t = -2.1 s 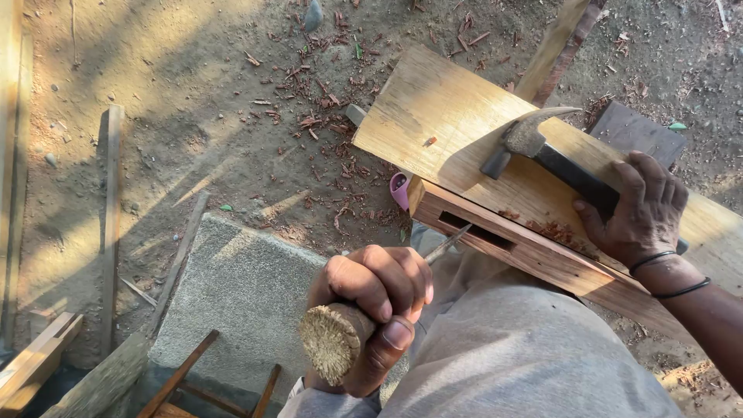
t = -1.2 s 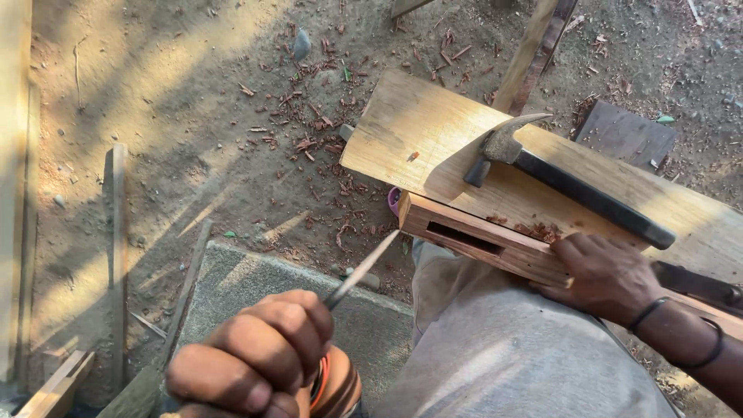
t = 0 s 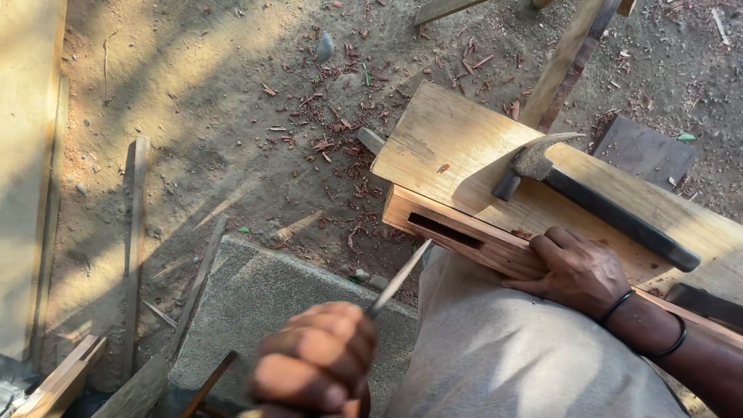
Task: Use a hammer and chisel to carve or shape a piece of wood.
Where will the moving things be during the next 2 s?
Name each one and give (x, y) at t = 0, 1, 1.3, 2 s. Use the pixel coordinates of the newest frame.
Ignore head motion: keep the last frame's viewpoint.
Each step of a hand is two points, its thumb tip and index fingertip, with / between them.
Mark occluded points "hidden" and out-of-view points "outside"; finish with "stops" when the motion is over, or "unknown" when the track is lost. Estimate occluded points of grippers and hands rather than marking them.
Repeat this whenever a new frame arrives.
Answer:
narrow chisel with wooden handle: (354, 331) (432, 265) (422, 286) (491, 304)
left hand: (330, 404)/(322, 379) (472, 261)/(450, 261) (464, 300)/(442, 284) (549, 334)/(523, 277)
right hand: (509, 288)/(535, 250) (512, 285)/(529, 238) (512, 286)/(530, 236) (602, 233)/(627, 209)

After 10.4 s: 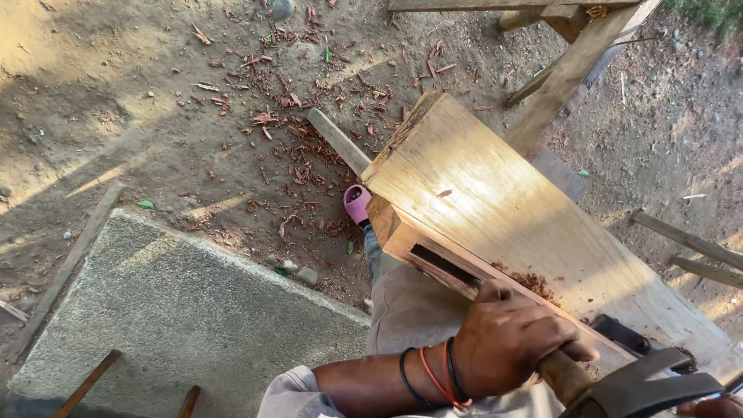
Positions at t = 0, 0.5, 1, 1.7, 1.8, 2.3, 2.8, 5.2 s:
claw hammer with black handle: hidden hidden (641, 258) (551, 233) (552, 234) (544, 232) (593, 233) hidden
narrow chisel with wooden handle: (534, 343) (537, 359) (389, 379) (368, 338) (373, 335) (385, 330) (484, 291) (574, 300)
wide chisel with mushroomed wooden handle: (633, 340) (633, 340) (633, 340) (633, 340) (633, 340) (633, 340) (633, 340) outside
left hand: (567, 358)/(571, 353) (559, 394)/(567, 366) outside/(423, 375) (390, 330)/(383, 309) (393, 332)/(390, 302) (410, 324)/(420, 280) (517, 331)/(527, 307) (621, 390)/(632, 393)

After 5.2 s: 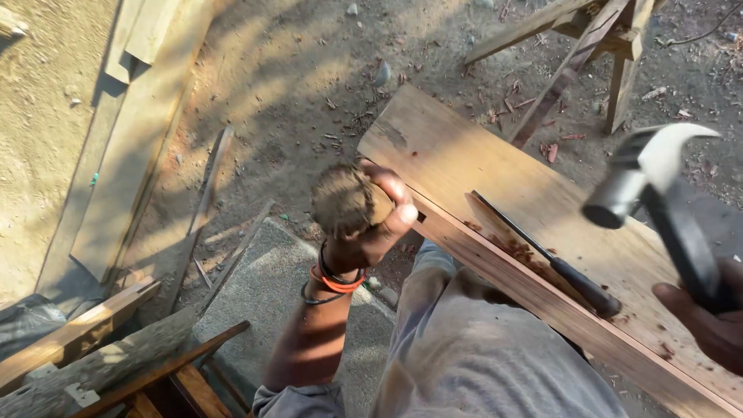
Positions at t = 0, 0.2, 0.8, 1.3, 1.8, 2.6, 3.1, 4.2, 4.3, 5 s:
claw hammer with black handle: hidden (617, 206) (595, 174) (532, 159) (469, 148) (413, 176) (415, 166) (408, 171) (402, 167) (410, 205)
wide chisel with mushroomed wooden handle: (358, 203) (370, 209) (364, 178) (360, 178) (368, 184) (361, 204) (357, 197) (362, 201) (364, 201) (365, 233)
left hand: (411, 209)/(400, 197) (421, 209)/(409, 193) (410, 191)/(396, 179) (405, 198)/(394, 200) (404, 188)/(390, 177) (405, 207)/(400, 199) (402, 200)/(400, 194) (405, 198)/(406, 196) (407, 201)/(405, 197) (413, 225)/(407, 209)

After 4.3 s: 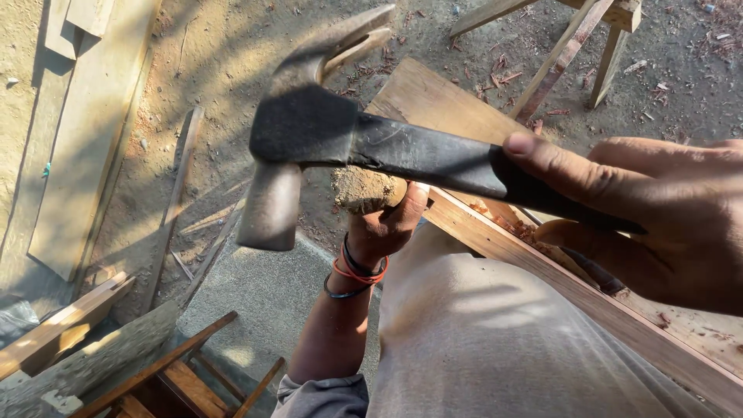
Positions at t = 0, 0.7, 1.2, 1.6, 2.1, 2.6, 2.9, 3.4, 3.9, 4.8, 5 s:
claw hammer with black handle: (424, 156) (430, 197) (445, 207) (445, 216) (455, 215) (465, 208) (514, 174) (523, 179) (488, 236) (481, 253) (482, 265)
wide chisel with mushroomed wooden handle: (371, 189) (370, 222) (373, 235) (374, 236) (390, 236) (369, 218) (357, 208) (372, 244) (385, 231) (413, 200) (411, 199)
left hand: (419, 188)/(416, 184) (421, 211)/(414, 194) (424, 210)/(422, 191) (426, 210)/(408, 201) (418, 218)/(407, 202) (431, 196)/(419, 153) (428, 205)/(410, 182) (429, 209)/(422, 198) (430, 187)/(426, 166) (415, 192)/(435, 200) (426, 194)/(435, 194)
right hand: (534, 233)/(499, 141) (548, 251)/(499, 184) (559, 272)/(499, 198) (558, 279)/(499, 207) (558, 268)/(506, 216) (563, 258)/(521, 193) (585, 220)/(566, 151) (606, 214)/(587, 158) (614, 259)/(584, 181) (611, 277)/(568, 211) (610, 281)/(567, 205)

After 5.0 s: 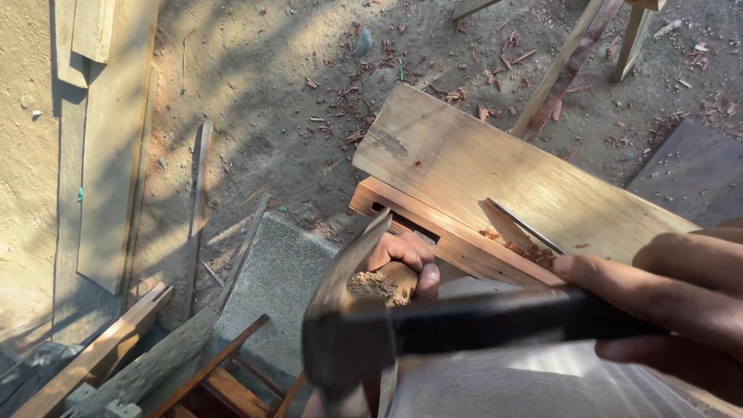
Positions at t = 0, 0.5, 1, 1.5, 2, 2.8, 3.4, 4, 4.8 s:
claw hammer with black handle: (476, 322) (489, 330) (481, 298) (477, 279) (472, 311) (470, 303) (467, 302) (462, 275) (505, 247)
wide chisel with mushroomed wooden handle: (385, 284) (375, 284) (391, 268) (409, 252) (398, 268) (398, 271) (398, 271) hidden hidden
left hand: (399, 286)/(414, 268) (395, 279)/(411, 257) (401, 273)/(415, 239) (449, 259)/(432, 247) (440, 247)/(425, 236) (427, 268)/(424, 254) (423, 303)/(424, 263) (430, 266)/(420, 242) (441, 254)/(427, 246)
right hand: (615, 343)/(566, 260) (640, 353)/(592, 265) (608, 322)/(568, 248) (597, 317)/(561, 246) (573, 322)/(532, 252) (568, 350)/(528, 274) (572, 353)/(525, 276) (564, 332)/(539, 256) (584, 288)/(572, 220)

